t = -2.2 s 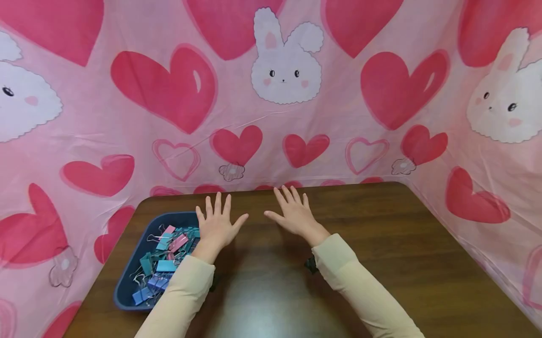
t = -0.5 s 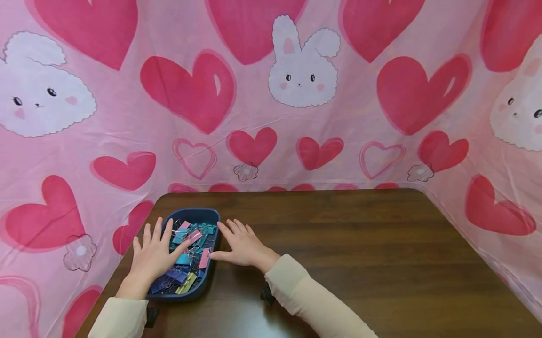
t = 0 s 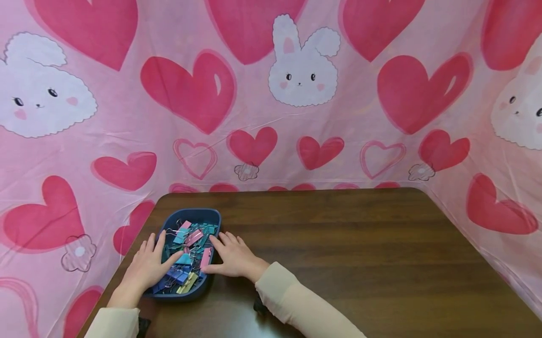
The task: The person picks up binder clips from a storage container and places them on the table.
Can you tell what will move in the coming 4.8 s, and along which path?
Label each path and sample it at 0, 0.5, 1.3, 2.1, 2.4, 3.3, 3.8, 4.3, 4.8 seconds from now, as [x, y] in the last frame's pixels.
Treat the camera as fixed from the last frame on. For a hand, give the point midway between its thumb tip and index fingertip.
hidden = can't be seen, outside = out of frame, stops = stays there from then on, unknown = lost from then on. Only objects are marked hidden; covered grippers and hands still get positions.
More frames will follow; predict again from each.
dark blue storage container: [183, 254] [183, 253] [204, 249] [240, 244] [254, 243] [264, 243] stops
left hand: [169, 246] [171, 247] [189, 244] [224, 242] [238, 242] unknown
right hand: [203, 255] [203, 257] [226, 251] [263, 246] unknown

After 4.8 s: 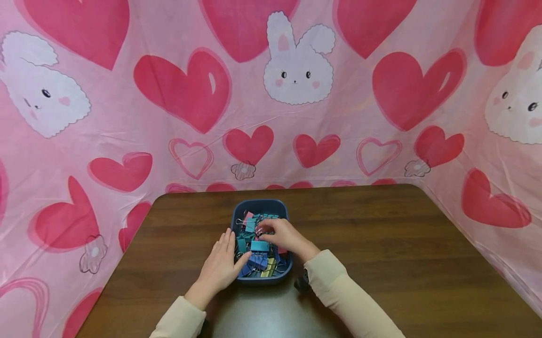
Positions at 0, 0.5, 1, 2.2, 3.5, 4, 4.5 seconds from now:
turquoise binder clip: [260, 246] [260, 245] [260, 244] [278, 215] [302, 213] [305, 217] [306, 219]
right hand: [257, 236] [260, 237] [261, 235] [288, 202] [316, 208] [319, 213] [321, 219]

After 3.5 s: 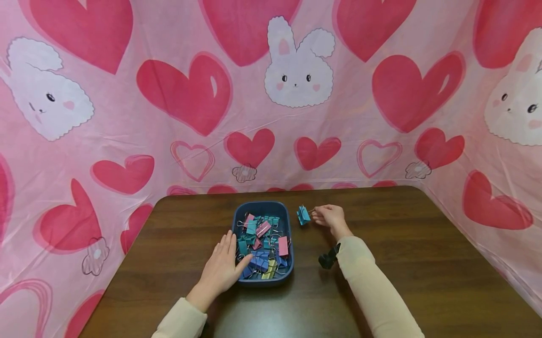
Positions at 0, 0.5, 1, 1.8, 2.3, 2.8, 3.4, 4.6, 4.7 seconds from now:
right hand: [317, 210] [319, 215] [322, 220] [328, 208] [318, 192] [289, 196] [266, 214] [258, 229] [259, 229]

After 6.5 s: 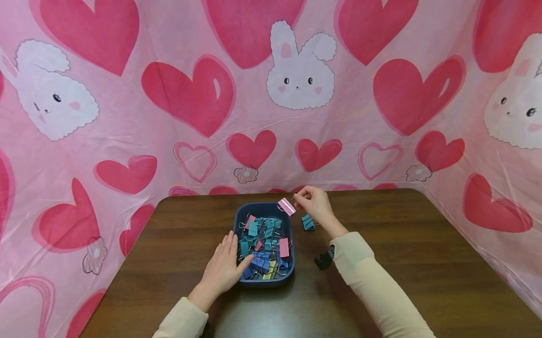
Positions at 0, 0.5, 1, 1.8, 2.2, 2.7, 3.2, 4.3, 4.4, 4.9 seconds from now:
pink binder clip: [286, 207] [304, 200] [320, 201] [328, 215] [330, 219] stops
right hand: [296, 199] [315, 192] [331, 195] [339, 209] [343, 214] [345, 220] [350, 218] [314, 187] [306, 189] [276, 209]

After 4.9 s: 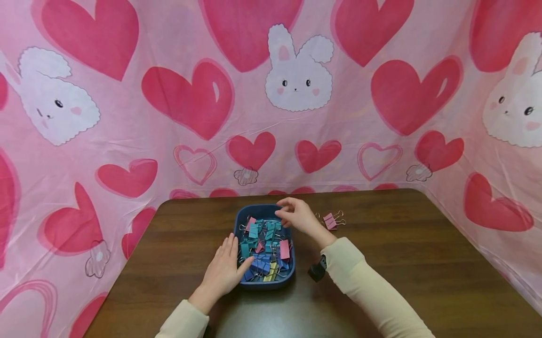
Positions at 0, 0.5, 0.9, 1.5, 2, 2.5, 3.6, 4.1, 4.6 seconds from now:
pink binder clip: [285, 249] [285, 249] [285, 249] [284, 255] [283, 252] [280, 244] [312, 202] [332, 196] [348, 200]
right hand: [276, 210] [268, 228] [267, 240] [271, 250] [272, 245] [278, 231] [324, 189] [347, 186] [365, 194]

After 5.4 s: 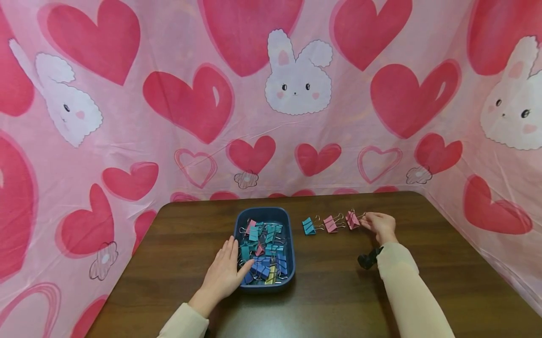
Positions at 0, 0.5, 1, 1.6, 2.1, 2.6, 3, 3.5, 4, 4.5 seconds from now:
right hand: [368, 215] [370, 219] [373, 221] [368, 191] [330, 183] [292, 206] [272, 232] [267, 249] [266, 252] [263, 253]

